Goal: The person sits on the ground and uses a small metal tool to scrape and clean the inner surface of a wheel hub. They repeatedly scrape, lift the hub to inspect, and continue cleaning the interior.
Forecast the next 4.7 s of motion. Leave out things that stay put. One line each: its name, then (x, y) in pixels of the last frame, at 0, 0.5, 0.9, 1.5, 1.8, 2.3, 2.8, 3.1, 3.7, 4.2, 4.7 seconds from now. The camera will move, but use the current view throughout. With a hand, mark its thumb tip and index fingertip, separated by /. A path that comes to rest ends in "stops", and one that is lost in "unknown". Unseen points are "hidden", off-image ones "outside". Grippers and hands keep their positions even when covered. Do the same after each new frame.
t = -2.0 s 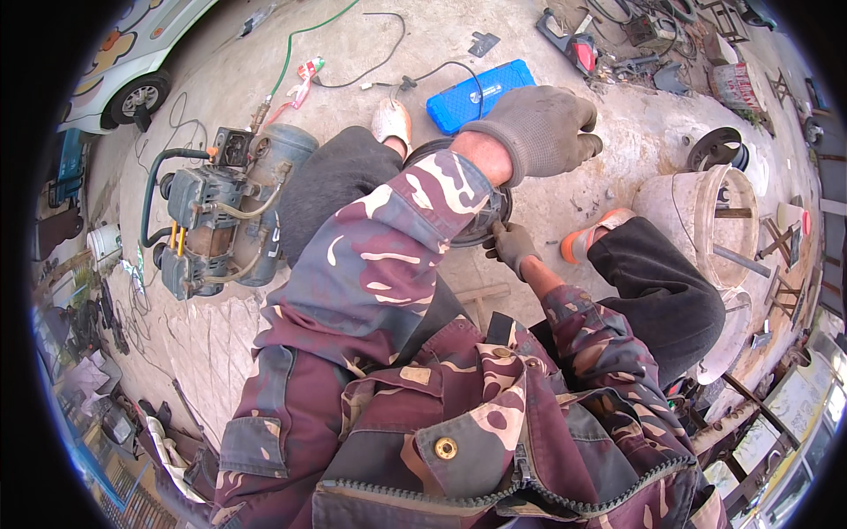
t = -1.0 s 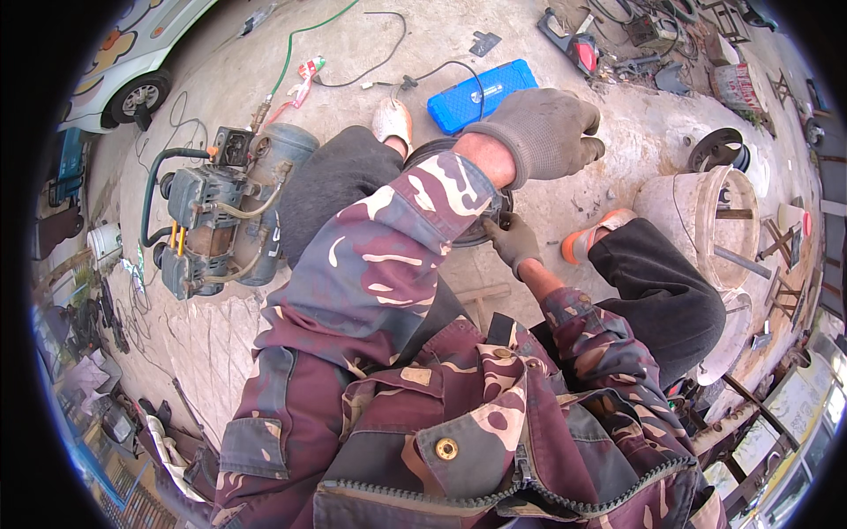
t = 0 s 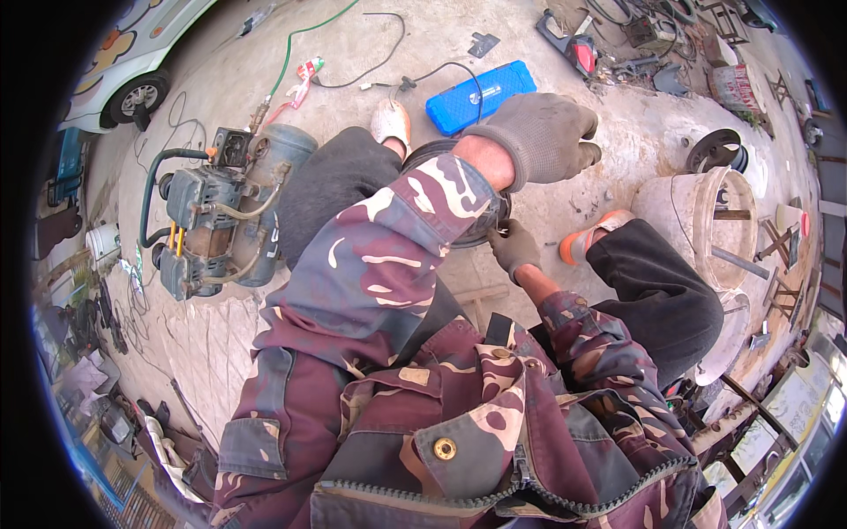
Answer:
right hand: (494, 228)/(502, 227) (491, 225)/(491, 236) (491, 224)/(490, 234) (496, 220)/(487, 224) (488, 221)/(499, 222) (498, 216)/(494, 225) (500, 220)/(491, 224) (489, 229)/(498, 228) (491, 223)/(487, 233) (490, 222)/(486, 234) (493, 223)/(494, 228)

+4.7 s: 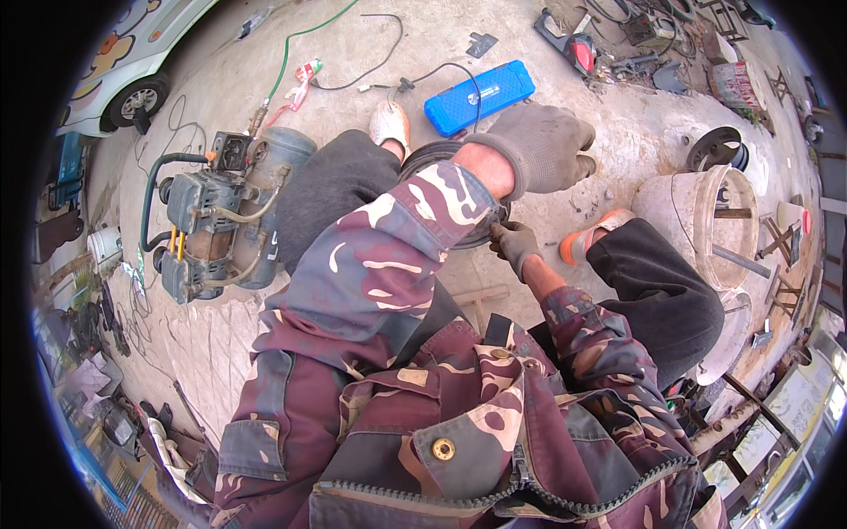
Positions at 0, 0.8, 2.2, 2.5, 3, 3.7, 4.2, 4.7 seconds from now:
black and silver wheel hub with cable: (474, 233) (474, 233) (474, 233) (474, 233) (474, 233) (471, 204) (478, 201) (484, 194)
small thin metal tool (hex key): (500, 222) (496, 222) (499, 229) (496, 228) (546, 201) (678, 131) (699, 140) (698, 139)
left hand: (589, 166)/(575, 143) (590, 167)/(575, 144) (591, 167)/(576, 144) (590, 168)/(576, 143) (579, 151)/(565, 130) (483, 178)/(477, 150) (481, 172)/(465, 151) (451, 148)/(418, 156)
right hand: (493, 223)/(493, 228) (484, 227)/(499, 226) (502, 223)/(487, 228) (496, 221)/(487, 230) (512, 211)/(506, 224) (688, 147)/(655, 143) (707, 162)/(671, 154) (704, 166)/(668, 160)

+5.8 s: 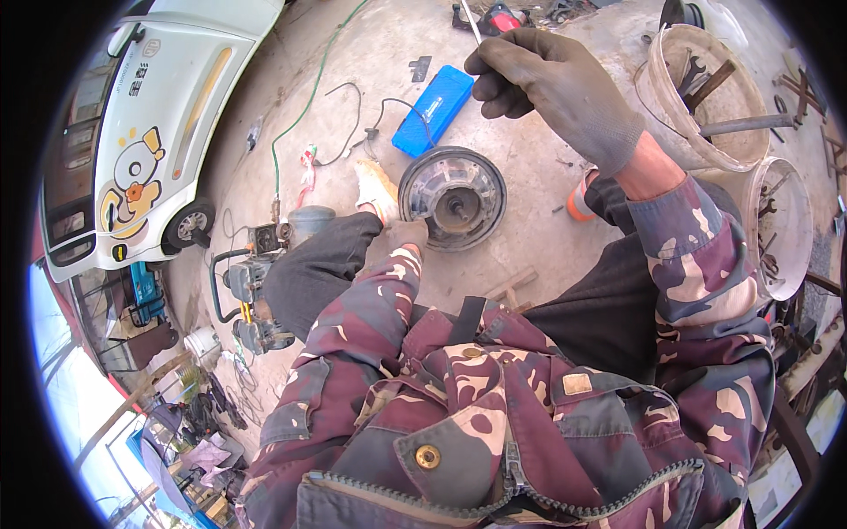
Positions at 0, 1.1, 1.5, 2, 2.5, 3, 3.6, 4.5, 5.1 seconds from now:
black and silver wheel hub with cable: (453, 198) (453, 198) (453, 198) (453, 198) (442, 167) (440, 160) (448, 190) (439, 202) (454, 210)
small thin metal tool (hex key): (471, 22) hidden hidden hidden (405, 68) (363, 56) (379, 57) (382, 60) (381, 89)
left hand: (416, 219)/(402, 227) (452, 83)/(471, 84) (409, 47)/(430, 63) (392, 40)/(409, 64) (399, 63)/(413, 64) (371, 61)/(389, 59) (384, 58)/(403, 55) (386, 66)/(401, 65) (394, 86)/(407, 87)
right hand: (486, 41)/(471, 66) (447, 106)/(451, 113) (506, 60)/(505, 69) (544, 115)/(551, 115) (474, 176)/(473, 149) (490, 187)/(483, 167) (500, 218)/(489, 210) (489, 226)/(488, 224) (598, 159)/(603, 151)

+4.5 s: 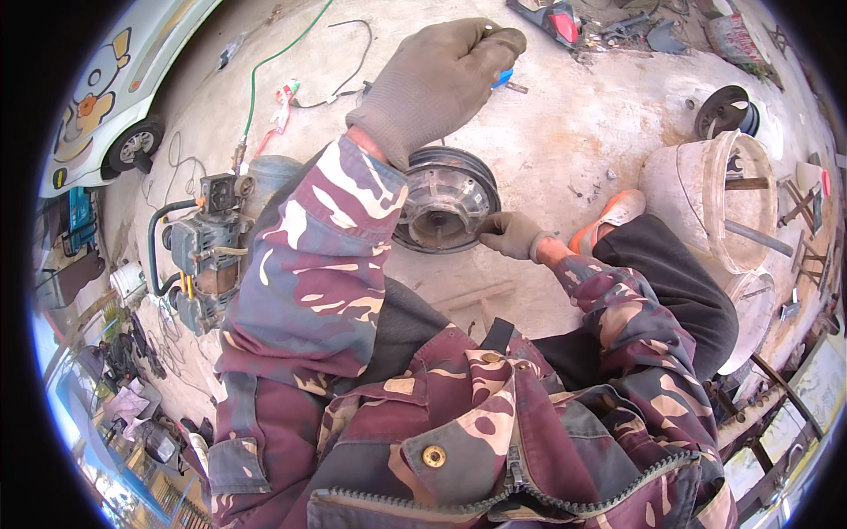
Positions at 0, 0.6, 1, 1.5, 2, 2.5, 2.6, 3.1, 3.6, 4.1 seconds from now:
black and silver wheel hub with cable: (445, 200) (459, 212) stops
small thin metal tool (hex key): (490, 30) (477, 71) (483, 88) (503, 75) (582, 133) (563, 126) (541, 87) (554, 150) (573, 140) (564, 148)
small metal bolt: hidden hidden (593, 184) (592, 182) (590, 178) (585, 169) (587, 173) (570, 136) (549, 97) (557, 125)
left hand: (502, 46)/(504, 47) (504, 79)/(505, 81) (514, 90)/(514, 95) (522, 85)/(522, 86) (593, 151)/(611, 140) (568, 113)/(580, 114) (557, 89)/(573, 92) (575, 103)/(589, 107) (537, 87)/(557, 89) (542, 107)/(562, 118)
right hand: (485, 235)/(481, 230) (601, 194)/(607, 186) (595, 187)/(597, 183) (571, 145)/(571, 146) (611, 153)/(590, 146) (604, 169)/(573, 146) (604, 168)/(572, 150) (557, 162)/(524, 180) (564, 157)/(538, 189) (557, 170)/(543, 209)

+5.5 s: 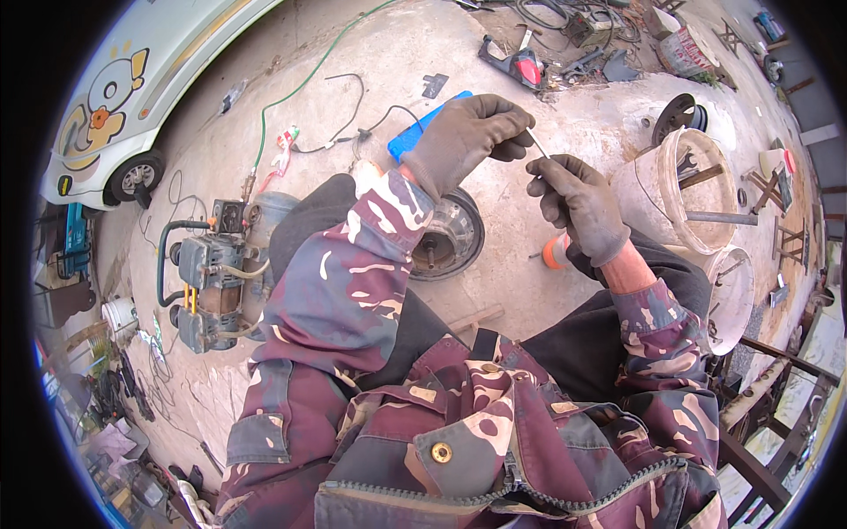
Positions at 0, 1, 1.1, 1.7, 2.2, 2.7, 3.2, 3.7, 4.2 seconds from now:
small thin metal tool (hex key): (539, 145) hidden hidden hidden hidden hidden (468, 229) (471, 230) (474, 232)
left hand: (521, 115)/(526, 121) (429, 30)/(448, 41) (429, 30)/(449, 42) (435, 42)/(451, 51) (433, 41)/(445, 59) (432, 39)/(444, 55) (441, 46)/(451, 54) (468, 53)/(457, 49) (471, 56)/(461, 56)
right hand: (545, 160)/(531, 172) (478, 223)/(482, 232) (478, 222)/(482, 232) (476, 223)/(483, 234) (481, 217)/(490, 229) (477, 216)/(488, 224) (471, 214)/(466, 227) (474, 217)/(485, 232) (475, 217)/(471, 233)

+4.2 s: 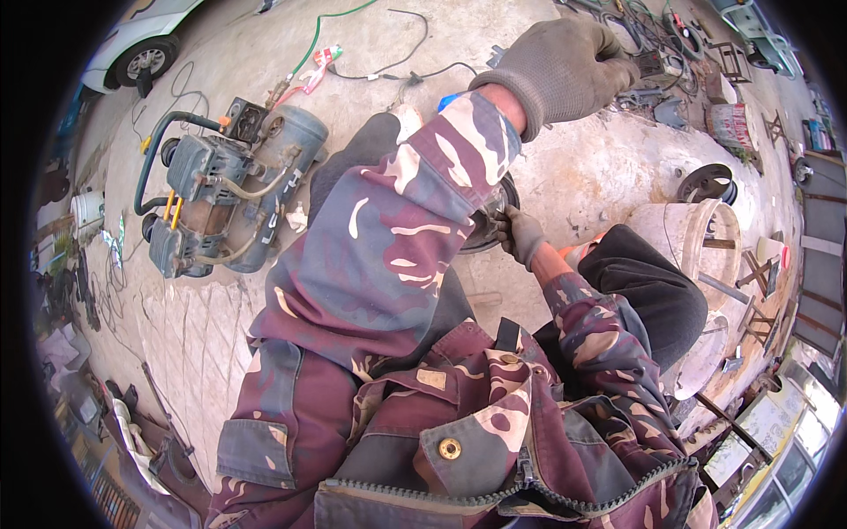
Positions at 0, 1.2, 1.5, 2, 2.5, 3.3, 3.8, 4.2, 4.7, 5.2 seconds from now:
left hand: (630, 76)/(609, 65) (626, 81)/(610, 68) (628, 80)/(609, 68) (630, 86)/(613, 73) (631, 93)/(616, 86) (622, 97)/(611, 89) (627, 103)/(615, 94) (630, 115)/(618, 101) (630, 104)/(613, 88) (628, 106)/(609, 87)
right hand: (506, 203)/(496, 217) (502, 210)/(520, 221) (504, 203)/(489, 220) (503, 203)/(493, 211) (492, 204)/(511, 214) (516, 202)/(505, 207) (513, 204)/(511, 207) (513, 204)/(512, 220) (497, 203)/(506, 216) (499, 201)/(487, 214)

